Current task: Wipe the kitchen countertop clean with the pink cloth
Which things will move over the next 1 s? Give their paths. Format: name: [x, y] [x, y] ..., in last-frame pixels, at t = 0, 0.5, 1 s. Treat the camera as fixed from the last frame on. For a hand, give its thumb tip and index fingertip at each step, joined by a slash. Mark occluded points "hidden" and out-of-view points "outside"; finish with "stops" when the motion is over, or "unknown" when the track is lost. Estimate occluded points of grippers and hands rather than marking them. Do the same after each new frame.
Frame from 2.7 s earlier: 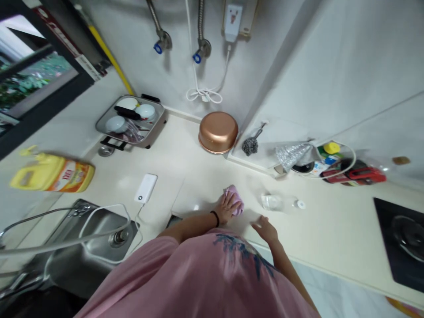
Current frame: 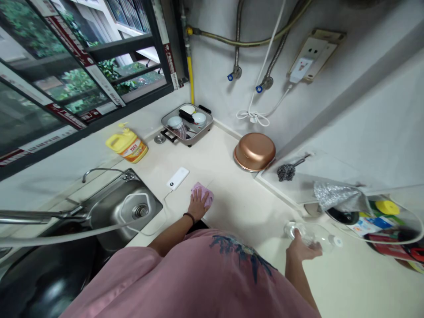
pink cloth: [202, 194] [199, 181] [199, 181]
clear plastic bottle with white cap: [310, 236] [259, 232] [240, 222]
left hand: [208, 207]/[207, 193] [207, 191]/[203, 179] [207, 191]/[203, 179]
right hand: [300, 230]/[320, 243] [266, 230]/[262, 222] [243, 225]/[239, 221]

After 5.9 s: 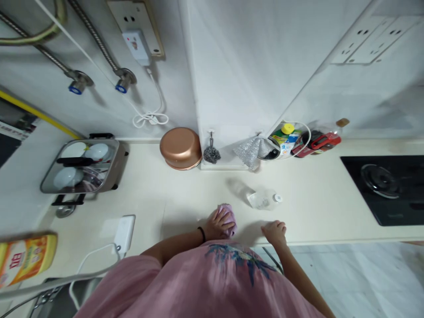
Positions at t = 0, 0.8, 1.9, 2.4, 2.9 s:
pink cloth: [227, 219] [237, 198] [166, 205] [230, 218] [158, 234]
left hand: [228, 236]/[234, 225] [242, 213]/[245, 199] [177, 209]/[168, 200] [237, 235]/[239, 219] [172, 237]/[162, 226]

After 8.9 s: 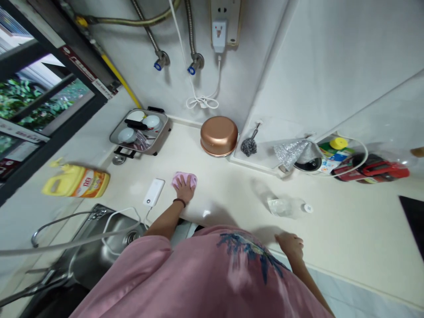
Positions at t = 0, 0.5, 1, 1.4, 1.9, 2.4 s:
pink cloth: [184, 181] [223, 200] [176, 190] [210, 202] [182, 197] [181, 197]
clear plastic bottle with white cap: [288, 207] [288, 207] [288, 207] [288, 204] [245, 211] [226, 208]
left hand: [194, 186]/[189, 177] [227, 214]/[230, 201] [186, 193]/[180, 185] [217, 214]/[215, 200] [192, 203]/[186, 192] [192, 201]/[184, 191]

